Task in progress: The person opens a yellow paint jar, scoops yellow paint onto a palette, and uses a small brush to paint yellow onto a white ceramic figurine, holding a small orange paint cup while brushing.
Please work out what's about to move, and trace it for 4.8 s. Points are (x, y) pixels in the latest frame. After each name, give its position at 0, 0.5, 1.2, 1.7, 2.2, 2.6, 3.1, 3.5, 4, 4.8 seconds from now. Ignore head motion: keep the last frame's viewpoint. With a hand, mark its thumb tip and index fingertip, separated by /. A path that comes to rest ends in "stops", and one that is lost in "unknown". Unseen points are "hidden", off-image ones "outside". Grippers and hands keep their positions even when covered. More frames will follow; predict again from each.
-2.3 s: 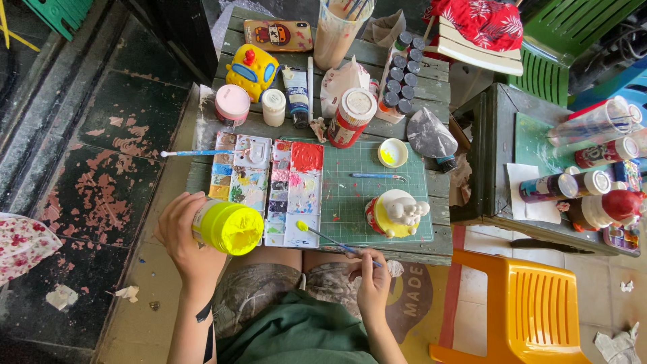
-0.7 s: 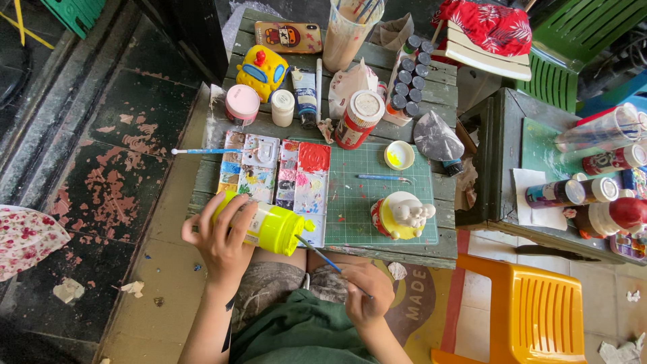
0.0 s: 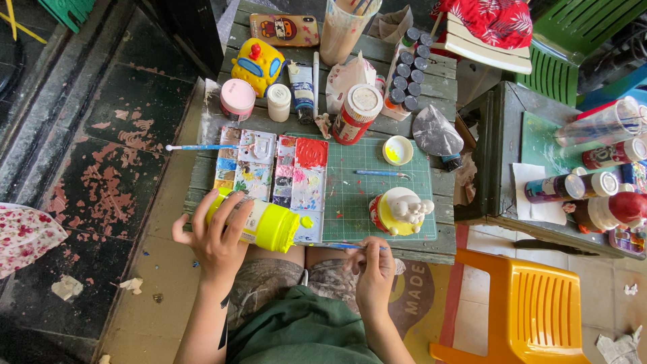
neon yellow paint jar: (255, 220) (231, 233) (219, 230) (217, 227) (282, 226) (285, 233) (284, 243) (260, 236) (257, 236) (266, 236)
blue paintbrush with yellow-coated tip: (337, 246) (349, 256) (335, 246) (331, 257) (347, 272) (347, 271) (359, 266) (371, 264) (359, 251) (361, 258)
left hand: (243, 214)/(249, 204) (222, 224)/(221, 217) (217, 224)/(206, 212) (218, 221)/(204, 208) (285, 222)/(272, 205) (284, 226)/(276, 212) (283, 237)/(275, 222) (260, 234)/(248, 218) (256, 232)/(243, 217) (262, 230)/(252, 214)
right hand: (376, 245)/(364, 244) (391, 263)/(381, 260) (361, 258)/(356, 256) (357, 276)/(355, 271) (376, 293)/(380, 284) (362, 274)/(363, 271) (400, 270)/(390, 268) (412, 271)/(402, 269) (385, 260)/(380, 259) (388, 276)/(383, 271)

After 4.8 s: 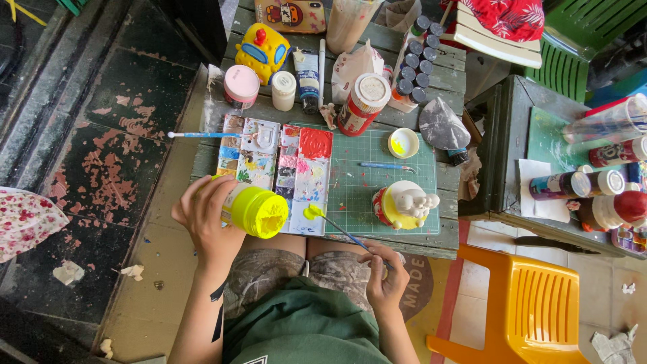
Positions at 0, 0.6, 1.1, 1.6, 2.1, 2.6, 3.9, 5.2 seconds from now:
neon yellow paint jar: (248, 207) (248, 212) (259, 223) (260, 229) (231, 224) (230, 227) (226, 223) (226, 220)
blue paintbrush with yellow-coated tip: (350, 237) (356, 237) (347, 273) (334, 262) (362, 252) (355, 241) (370, 241) (356, 233)
left hand: (245, 202)/(233, 183) (246, 207)/(232, 187) (257, 217)/(249, 200) (252, 224)/(253, 211) (225, 216)/(217, 204) (227, 218)/(215, 207) (222, 215)/(212, 201) (225, 211)/(210, 195)
right hand: (376, 255)/(372, 250) (383, 255)/(380, 250) (381, 289)/(375, 282) (363, 262)/(355, 260) (397, 264)/(388, 259) (384, 251)/(375, 247) (401, 255)/(395, 252) (383, 245)/(379, 241)

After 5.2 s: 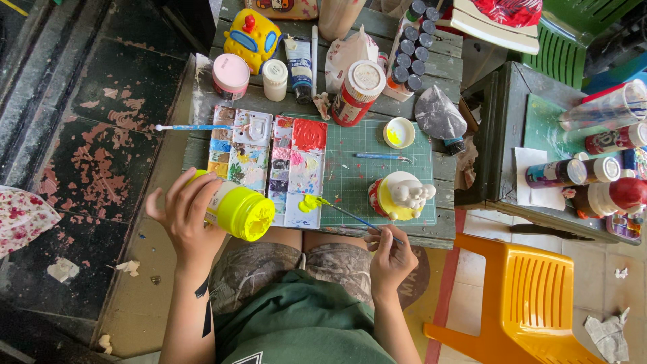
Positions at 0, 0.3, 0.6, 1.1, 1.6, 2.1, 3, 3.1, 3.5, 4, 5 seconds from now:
neon yellow paint jar: (233, 206) (232, 205) (231, 205) (232, 199) (228, 186) (282, 153) (336, 121) (336, 125) (346, 159) (342, 147) (334, 132)
white lid of the yellow paint jar: (399, 132) (399, 132) (399, 132) (399, 132) (399, 132) (403, 102) (379, 114) (378, 115) (375, 138) (368, 117) hidden
blue paintbrush with yellow-coated tip: (360, 219) (364, 219) (513, 218) (472, 127) (466, 81) (470, 58) (451, 43) (454, 39) (424, 69) (369, 49) (338, 47)
left hand: (232, 198)/(217, 182) (229, 197)/(216, 181) (225, 194)/(215, 179) (230, 191)/(216, 173) (226, 182)/(211, 161) (283, 163)/(266, 127) (321, 142)/(331, 90) (325, 150)/(334, 95) (344, 193)/(346, 143) (353, 180)/(347, 136) (337, 154)/(326, 105)
right hand: (386, 230)/(383, 227) (397, 231)/(392, 230) (530, 243)/(520, 239) (468, 147)/(464, 141) (434, 101)/(436, 109) (392, 121)/(431, 99) (378, 148)/(412, 97) (379, 148)/(412, 113) (384, 166)/(396, 106) (359, 132)/(386, 108) (339, 103)/(363, 95)

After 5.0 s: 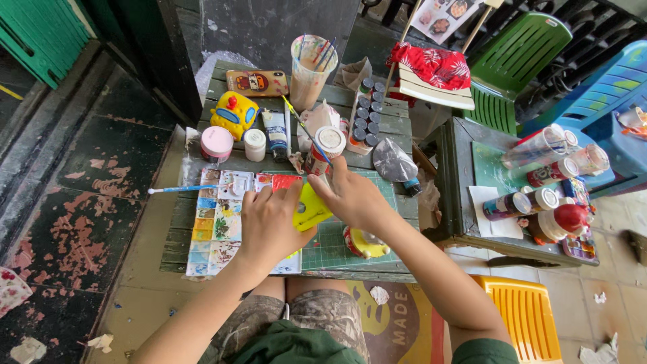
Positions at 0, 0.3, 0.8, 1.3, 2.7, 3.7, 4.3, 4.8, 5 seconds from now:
neon yellow paint jar: (310, 206) (314, 190) (339, 187) (360, 193) (389, 120) (390, 122) (392, 117) stops
white lid of the yellow paint jar: hidden hidden hidden (380, 183) (404, 108) (402, 115) (402, 106) stops
blue paintbrush with yellow-coated tip: (308, 133) (317, 109) (354, 131) (392, 135) (421, 69) (428, 81) (355, 106) (396, 110) (375, 148)
small orange paint cup: (349, 142) (349, 142) (349, 142) (349, 142) (349, 142) (349, 142) (349, 142) (360, 155) (344, 201)
dark cap of the orange paint cup: (359, 134) (359, 134) (359, 134) (359, 134) (359, 134) (359, 134) (359, 134) (376, 156) (362, 199)
left hand: (314, 226)/(301, 183) (317, 208)/(311, 164) (336, 198)/(338, 157) (360, 207)/(360, 167) (239, 203)/(225, 184) (267, 212)/(255, 194) (252, 222)/(241, 207) (264, 217)/(253, 202) (317, 238)/(307, 203)
right hand: (313, 180)/(333, 171) (327, 163)/(343, 159) (346, 174)/(358, 164) (372, 179)/(386, 176) (384, 106)/(414, 95) (382, 119)/(413, 106) (344, 150)/(362, 134) (377, 151)/(380, 149) (364, 194)/(364, 192)

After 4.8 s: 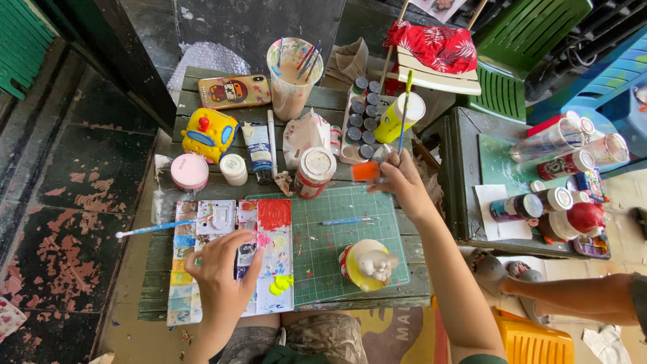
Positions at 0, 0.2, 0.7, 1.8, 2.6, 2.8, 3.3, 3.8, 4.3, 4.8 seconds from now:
blue paintbrush with yellow-coated tip: (404, 116) (383, 167) (351, 259) (305, 279) (311, 260) (311, 254) (329, 309) (342, 334) (295, 351) (293, 347)
small orange paint cup: (366, 172) (351, 233) (290, 314) (245, 316) (238, 308) (237, 308) (235, 310) (241, 314) (251, 314) (253, 315)
dark cap of the orange paint cup: (383, 170) (370, 225) (325, 290) hidden hidden hidden (321, 283) stops
left hand: (263, 250)/(250, 236) (323, 277)/(309, 241) (280, 291)/(301, 316) (247, 325)/(228, 312) (244, 316)/(218, 316) (242, 315)/(218, 319) (240, 316)/(217, 317) (244, 318)/(225, 321) (247, 319)/(234, 319) (247, 321)/(236, 322)
right hand: (384, 164)/(388, 161) (372, 221)/(373, 217) (322, 308)/(343, 300) (313, 283)/(317, 291) (321, 267)/(320, 269) (322, 262)/(323, 261) (351, 329)/(355, 325) (368, 342)/(368, 337) (309, 362)/(311, 358) (305, 352)/(307, 351)

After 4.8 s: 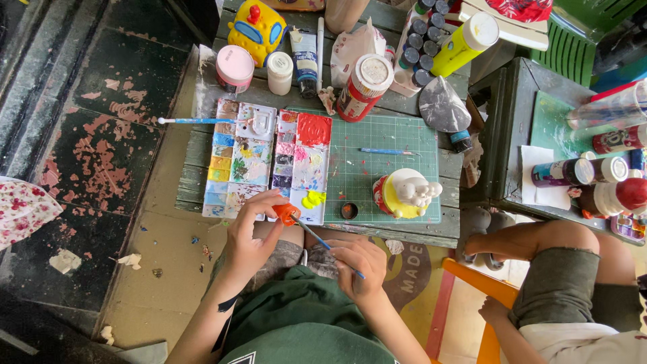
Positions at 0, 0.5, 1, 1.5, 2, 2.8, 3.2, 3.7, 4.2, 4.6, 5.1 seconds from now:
blue paintbrush with yellow-coated tip: (326, 245) (351, 236) (369, 220) (359, 218) (357, 216) (356, 208) (354, 212) (353, 213) (355, 213) (353, 206) (357, 203)
small orange paint cup: (287, 213) (285, 211) (270, 199) (268, 195) stops
left hand: (280, 220)/(272, 215) (281, 217)/(270, 211) (273, 206)/(253, 202) (274, 204)/(253, 199) stops
right hand: (336, 252)/(339, 249) (380, 245)/(376, 240) (400, 232)/(394, 227) (380, 233)/(376, 225) (377, 227)/(370, 222) (378, 216)/(370, 211) (372, 218)/(363, 215) (373, 218)/(365, 216) (372, 216)/(365, 215) (373, 215)/(368, 211) (376, 211)/(369, 208)

